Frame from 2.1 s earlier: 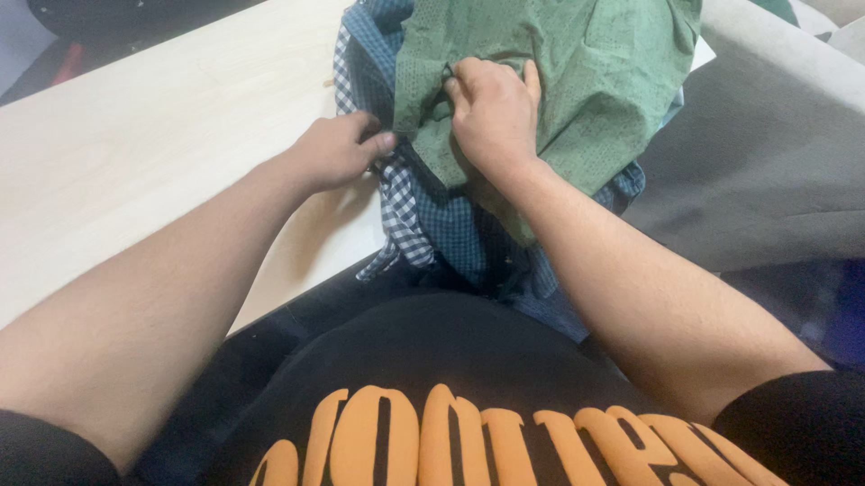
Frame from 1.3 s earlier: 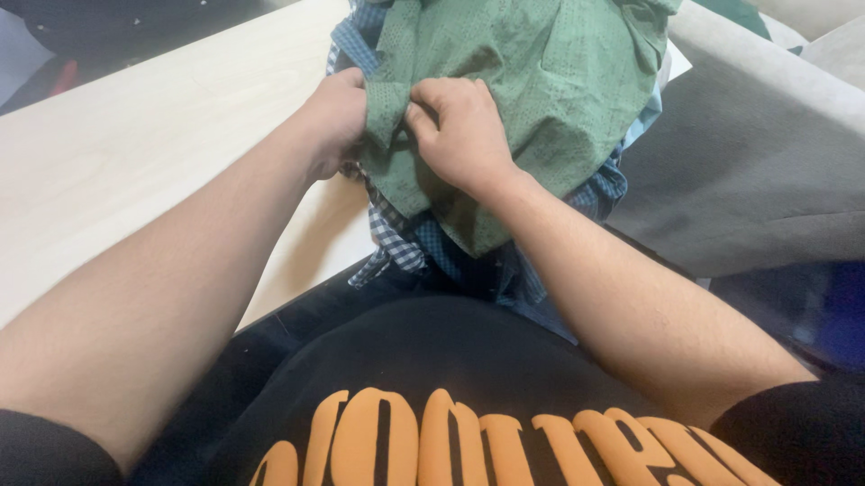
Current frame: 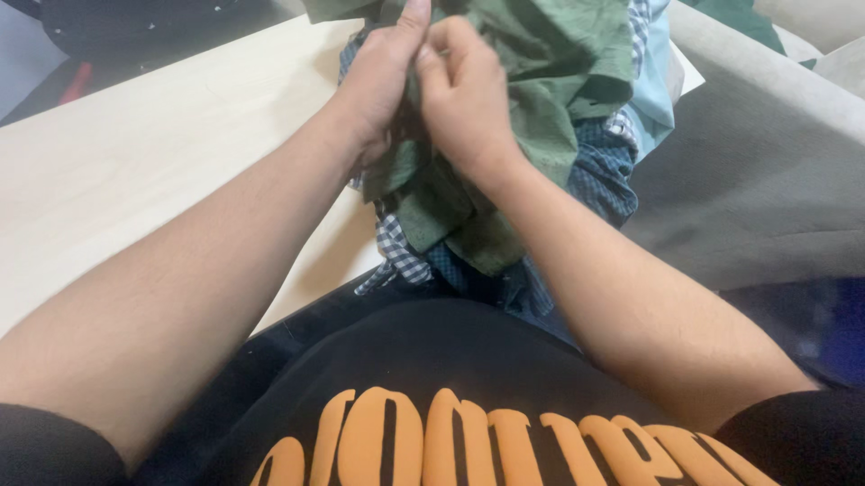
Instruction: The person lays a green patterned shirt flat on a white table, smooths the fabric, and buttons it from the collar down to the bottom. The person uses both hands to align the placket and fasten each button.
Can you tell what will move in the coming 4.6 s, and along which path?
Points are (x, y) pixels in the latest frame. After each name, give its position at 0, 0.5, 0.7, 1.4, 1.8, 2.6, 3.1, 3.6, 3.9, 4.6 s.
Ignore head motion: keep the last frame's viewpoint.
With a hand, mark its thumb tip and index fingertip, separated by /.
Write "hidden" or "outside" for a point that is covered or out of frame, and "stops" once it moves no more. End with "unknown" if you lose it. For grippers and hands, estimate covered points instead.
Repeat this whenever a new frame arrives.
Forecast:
green patterned shirt: (507, 108) (443, 118) (441, 116) (424, 109) (415, 103) (338, 152) (339, 165) (314, 143) (258, 136) (293, 152)
left hand: (414, 12)/(445, 47) (370, 132)/(378, 116) (356, 136)/(358, 117) (343, 157)/(351, 142) (330, 131)/(343, 115) (288, 30)/(328, 31) (303, 46)/(341, 49) (284, 52)/(321, 55) (270, 49)/(309, 52) (284, 57)/(320, 59)
right hand: (424, 52)/(426, 57) (476, 67)/(558, 15) (468, 65)/(539, 15) (449, 65)/(504, 20) (488, 18)/outside (398, 134)/(405, 50) (393, 147)/(366, 109) (446, 223)/(421, 143) (483, 219)/(446, 142) (516, 147)/(507, 91)

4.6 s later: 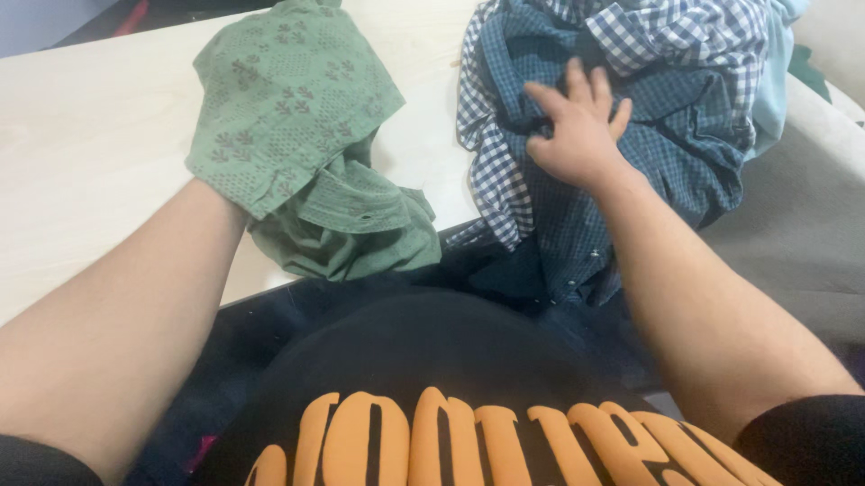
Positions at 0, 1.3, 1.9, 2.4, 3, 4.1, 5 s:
green patterned shirt: (308, 149) (369, 199) (393, 182) (382, 209) (392, 181) (291, 226) (291, 149)
left hand: (305, 48)/(341, 51) (403, 136)/(405, 120) (353, 95)/(332, 58) (380, 58)/(394, 28) (346, 96)/(346, 73) (256, 168)/(281, 157) (82, 34)/(96, 40)
right hand: (538, 149)/(533, 89) (379, 56)/(380, 50) (474, 19)/(416, 28) (390, 107)/(403, 58) (451, 13)/(411, 19) (299, 170)/(313, 140) unknown

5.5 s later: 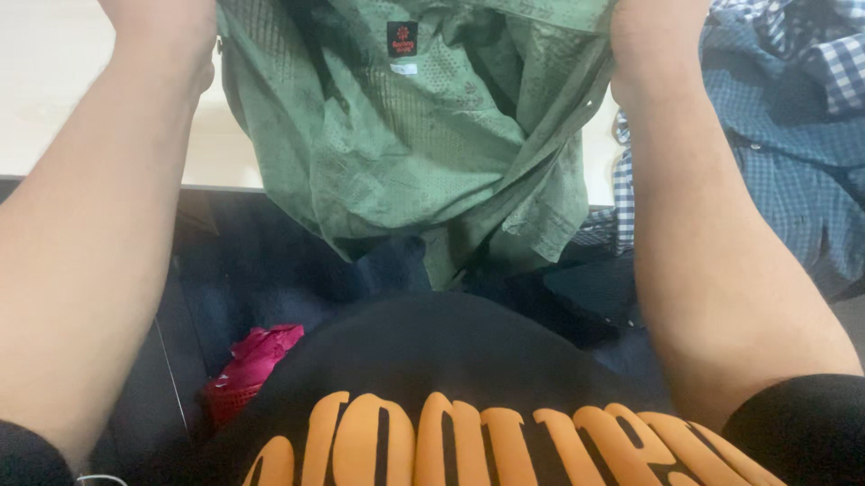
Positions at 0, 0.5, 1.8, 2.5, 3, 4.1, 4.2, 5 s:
green patterned shirt: (419, 128) (434, 157) (421, 130) (338, 151) (341, 144) (397, 115) stops
right hand: outside outside (503, 1)/outside (480, 167)/(479, 124) (578, 192)/(595, 193) (524, 109)/(580, 34) (523, 105)/(580, 27) (544, 62)/(589, 12)

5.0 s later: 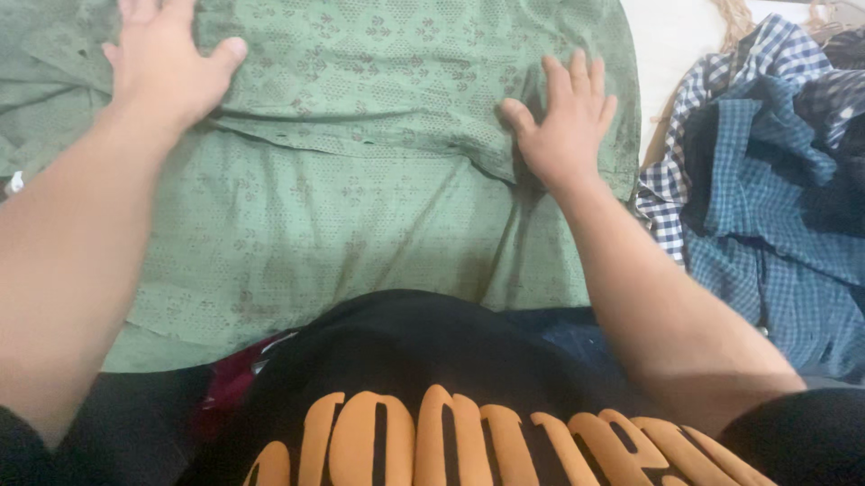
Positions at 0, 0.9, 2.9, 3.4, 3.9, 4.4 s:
green patterned shirt: (351, 162) (336, 151) (403, 159) (398, 162) (405, 155) (379, 169)
left hand: (247, 54)/outside (121, 122)/(121, 101) unknown
right hand: (506, 108)/(551, 58) (498, 151)/(517, 136) (433, 216)/(435, 212) (325, 213)/(357, 176) (433, 232)/(437, 228) (512, 230)/(517, 223)

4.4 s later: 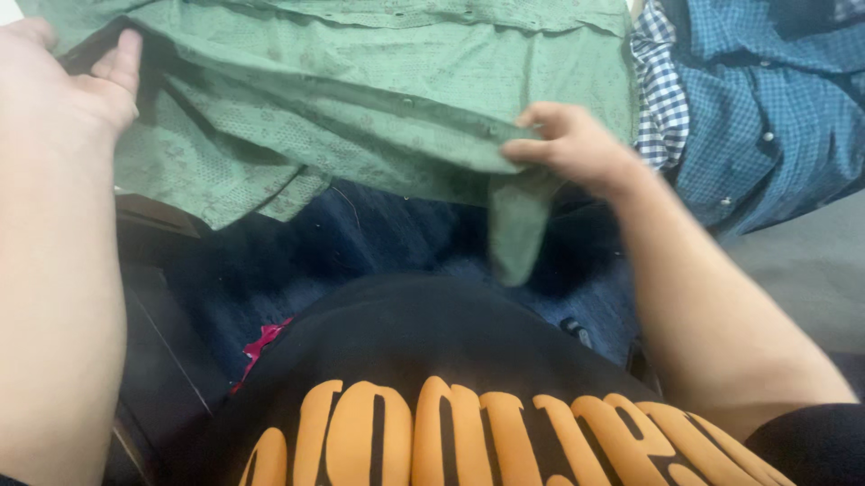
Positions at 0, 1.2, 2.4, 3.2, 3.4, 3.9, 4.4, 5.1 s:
green patterned shirt: (365, 94) (327, 88) (368, 77) (376, 67) (375, 73) (375, 68) (352, 63) (369, 72)
left hand: (29, 24)/(66, 41) outside (207, 243)/(196, 227) (197, 106)/(153, 68) (171, 123)/(134, 101) (159, 144)/(139, 121) (194, 107)/(147, 53) (110, 10)/outside
right hand: (515, 147)/(520, 140) (607, 31)/(606, 25) (478, 115)/(470, 105) (651, 117)/(665, 118) (682, 117)/(695, 113) (686, 12)/(688, 4) (668, 22)/(688, 19) (612, 25)/(615, 12)

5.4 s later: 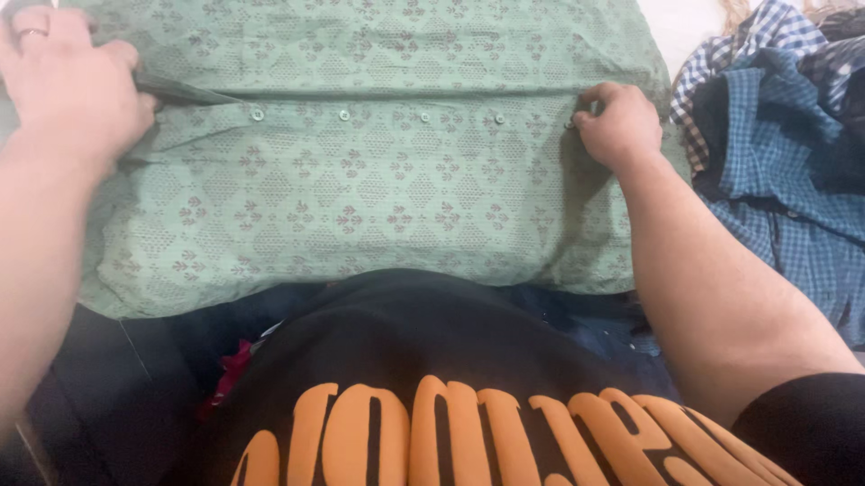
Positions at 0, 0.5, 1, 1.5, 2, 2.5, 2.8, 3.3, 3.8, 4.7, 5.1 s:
green patterned shirt: (365, 135) (371, 138) (361, 136) (350, 140) (343, 142) (343, 143) (349, 140) (354, 144) (348, 147) (354, 146) (357, 151)
left hand: (154, 106)/(130, 77) (138, 122)/(124, 113) (168, 142)/(161, 132) (206, 174)/(195, 148) (190, 144)/(164, 161) (155, 113)/(114, 89) (164, 108)/(111, 68) (113, 73)/(103, 16) (71, 133)/(105, 121) (145, 54)/outside (165, 106)/(119, 58)
right hand: (581, 119)/(588, 101) (545, 108)/(554, 110) (538, 140)/(545, 126) (562, 144)/(573, 137) (622, 144)/(621, 133) (638, 135)/(645, 134) (620, 144)/(649, 117) (634, 149)/(635, 138) (640, 144)/(642, 138) (591, 126)/(633, 85) (640, 128)/(654, 110)

